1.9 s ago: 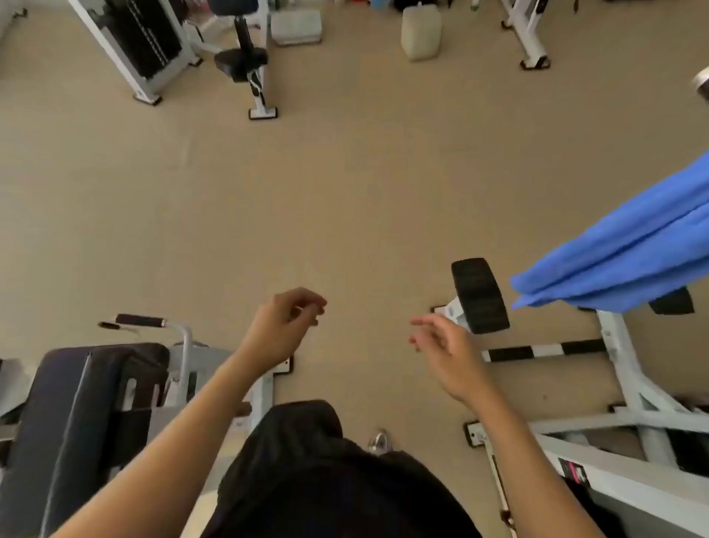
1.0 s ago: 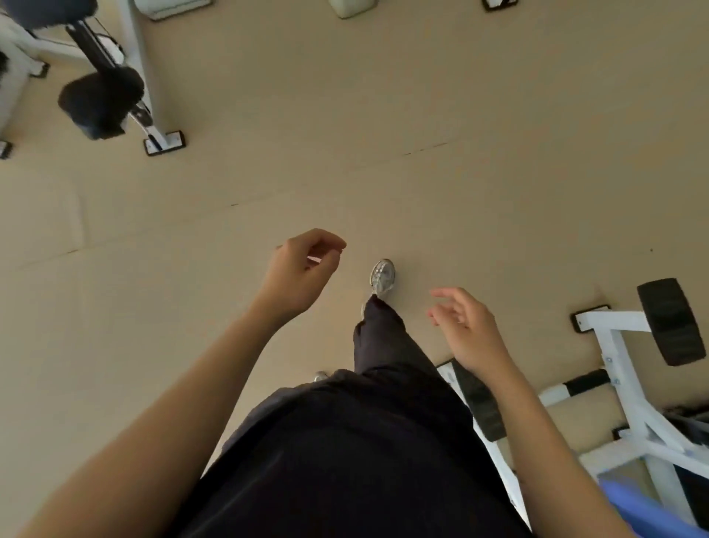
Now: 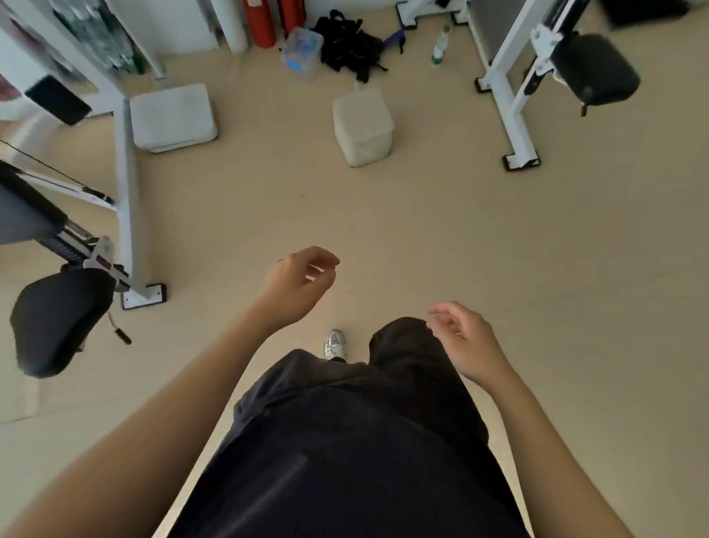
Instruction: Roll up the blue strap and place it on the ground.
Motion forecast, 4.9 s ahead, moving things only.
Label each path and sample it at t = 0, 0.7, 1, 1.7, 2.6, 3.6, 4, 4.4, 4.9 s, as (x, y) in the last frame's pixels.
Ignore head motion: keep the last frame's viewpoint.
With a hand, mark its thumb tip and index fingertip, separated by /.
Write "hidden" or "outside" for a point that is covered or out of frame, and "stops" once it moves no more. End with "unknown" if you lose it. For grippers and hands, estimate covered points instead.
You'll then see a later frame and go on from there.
blue wrist strap with black velcro: (393, 40) (393, 40) (393, 40) (393, 40) (393, 40) (393, 40) (393, 40) (393, 40) (372, 62)
left hand: (328, 271)/(336, 267) (338, 44)/(345, 49) outside outside (325, 19)/(326, 19) (329, 54)/(327, 56) (312, 59)/(310, 61) (338, 55)/(333, 45) (347, 59)/(333, 54)
right hand: (432, 320)/(423, 313) outside outside outside outside (354, 11)/(356, 16) (355, 43)/(354, 33) (343, 49)/(343, 50) (377, 60)/(372, 52)

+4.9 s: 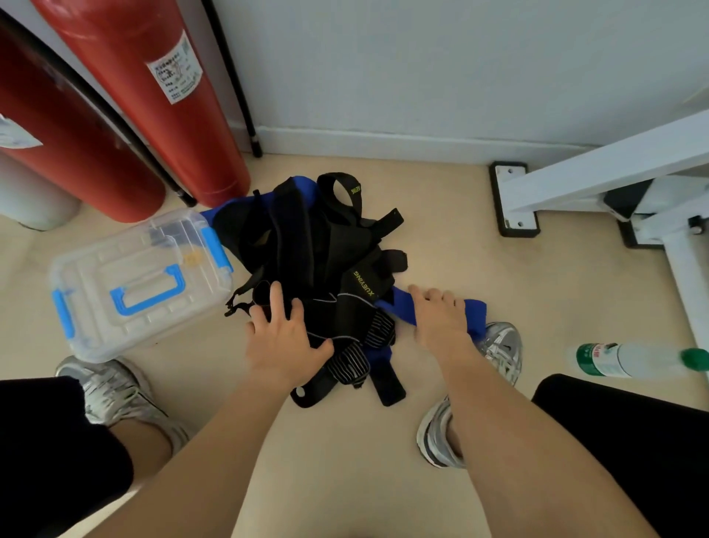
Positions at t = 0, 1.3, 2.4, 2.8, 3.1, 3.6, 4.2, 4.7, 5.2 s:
blue wrist strap with black velcro: (408, 307) (270, 411) (248, 370) (268, 352) (267, 401) (207, 465) (196, 417) (212, 388) (219, 390)
blue wrist strap with black velcro: (277, 194) (277, 194) (277, 194) (277, 194) (277, 194) (277, 194) (277, 194) (277, 194) (265, 204)
left hand: (331, 337)/(294, 297) (292, 304)/(316, 339) (237, 343)/(242, 361) (249, 370)/(229, 384) (246, 406)/(263, 392) (194, 370)/(200, 384) (222, 300)/(217, 298) (253, 292)/(252, 282) (251, 308)/(241, 335)
right hand: (425, 320)/(413, 287) (263, 331)/(280, 315) (319, 306)/(325, 299) (340, 274)/(347, 267) (327, 297)/(319, 296) (335, 355)/(330, 364) (288, 300)/(299, 242) (309, 245)/(310, 250) (298, 222)/(287, 177)

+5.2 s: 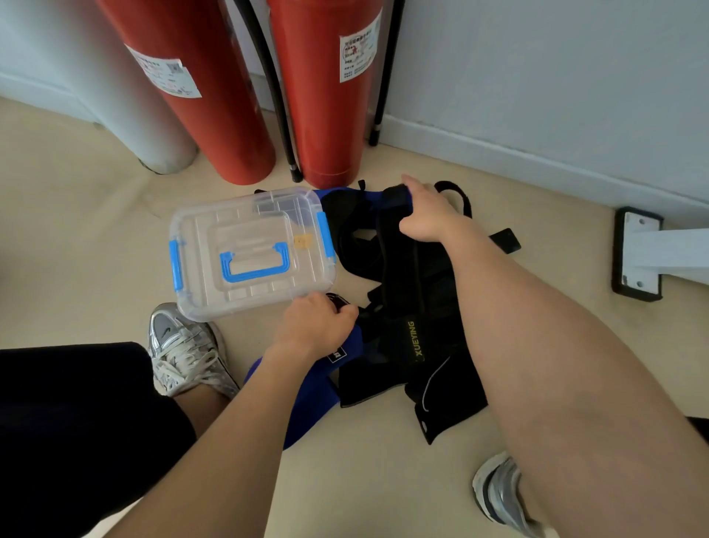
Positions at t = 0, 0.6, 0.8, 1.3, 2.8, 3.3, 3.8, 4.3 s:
blue wrist strap with black velcro: (314, 388) (318, 405) (322, 414) (298, 428) (235, 458) (254, 424) (279, 429) (241, 453)
blue wrist strap with black velcro: (382, 201) (405, 265) (410, 279) (443, 268) (303, 360) (366, 320) (363, 325) (348, 355)
pile of black straps: (410, 311) (410, 311) (410, 311) (410, 311) (414, 389) (481, 353) outside outside
left hand: (345, 305)/(330, 330) (341, 332)/(333, 345) (342, 343)/(338, 355) (324, 320)/(303, 334) (294, 329)/(287, 342) (316, 309)/(311, 320) (323, 350)/(326, 359) (293, 356)/(302, 364)
right hand: (408, 227)/(406, 176) (422, 352)/(434, 284) (452, 340)/(444, 318) (461, 294)/(467, 291) (381, 413)/(337, 375) (447, 344)/(429, 309) (336, 327)/(338, 322) (520, 240)/(514, 231)

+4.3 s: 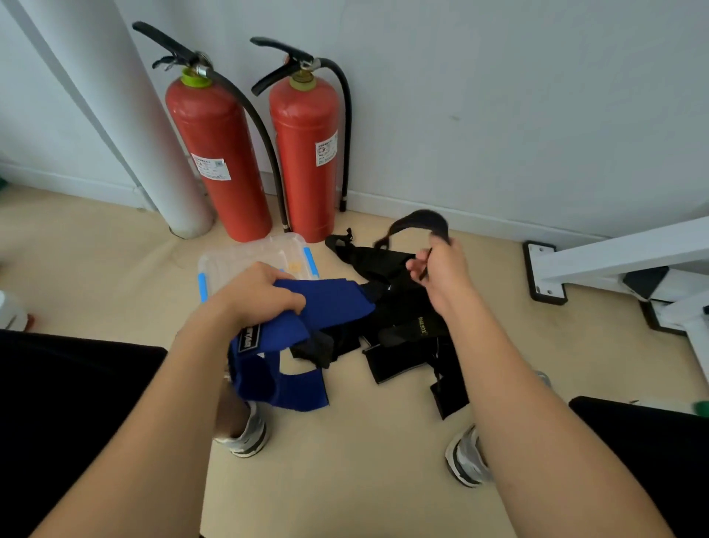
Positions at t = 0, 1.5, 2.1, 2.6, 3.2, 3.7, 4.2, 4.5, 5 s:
blue wrist strap with black velcro: (264, 372) (253, 397) (261, 434) (281, 432) (263, 470) (256, 451) (268, 445) (267, 436) (268, 437)
blue wrist strap with black velcro: (330, 302) (365, 288) (362, 293) (366, 308) (355, 389) (379, 416) (391, 416) (390, 426) (386, 420)
left hand: (296, 309)/(302, 309) (320, 309)/(320, 325) (337, 378)/(333, 343) (344, 360)/(356, 342) (344, 375)/(349, 379) (334, 375)/(325, 383) (348, 365)/(344, 369) (347, 325)/(335, 333) (335, 349)/(330, 359)
right hand: (430, 239)/(428, 237) (431, 216)/(413, 207) (403, 190)/(401, 216) (431, 246)/(425, 238) (393, 423)/(395, 405) (347, 389)/(343, 387) (359, 397)/(336, 385) (351, 357)/(338, 361) (373, 374)/(351, 366)

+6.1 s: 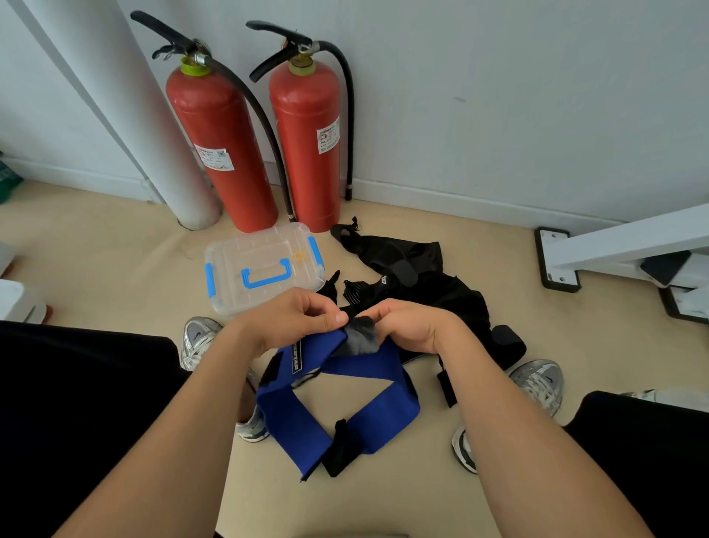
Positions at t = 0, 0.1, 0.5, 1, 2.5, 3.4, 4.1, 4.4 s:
blue wrist strap with black velcro: (286, 413) (285, 413) (283, 411) (290, 415) (306, 417) (286, 414) (349, 356) (408, 339)
blue wrist strap with black velcro: (390, 397) (389, 398) (390, 398) (392, 393) (397, 373) (404, 404) hidden hidden
left hand: (343, 312)/(344, 326) (348, 317)/(350, 329) (348, 321)/(348, 331) (356, 321)/(344, 316) (351, 338)/(342, 341) (360, 346)/(343, 354) (302, 302)/(329, 283) (317, 303)/(320, 315)
right hand: (374, 346)/(344, 340) (374, 341)/(341, 335) (350, 320)/(342, 342) (362, 329)/(349, 329) (339, 316)/(342, 319) (350, 335)/(361, 329) (380, 350)/(364, 349) (394, 276)/(374, 292)

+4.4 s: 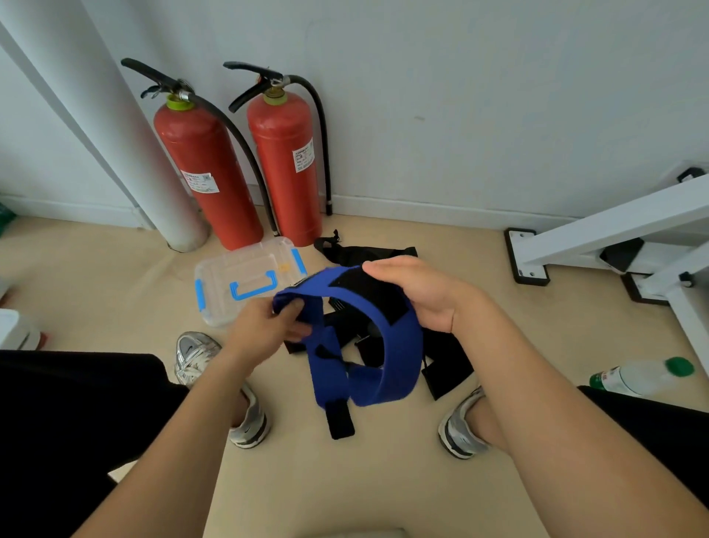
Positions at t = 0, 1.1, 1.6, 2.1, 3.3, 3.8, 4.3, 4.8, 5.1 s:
blue wrist strap with black velcro: (382, 327) (333, 331) (325, 339) (318, 326) (330, 189) (335, 211) (332, 207) (328, 219) (331, 226)
left hand: (299, 303)/(303, 314) (314, 380)/(313, 389) (251, 223)/(284, 238) (310, 215)/(311, 185) (324, 40)/(340, 52) (332, 92)/(341, 89) (331, 70)/(331, 106) (325, 73)/(313, 118) (329, 106)/(330, 151)
right hand: (363, 269)/(346, 284) (336, 248)/(344, 224) (315, 258)/(308, 235) (318, 201)/(322, 202) (353, 67)/(351, 50) (355, 97)/(352, 103) (351, 105)/(348, 87) (349, 119)/(346, 109) (346, 145)/(343, 130)

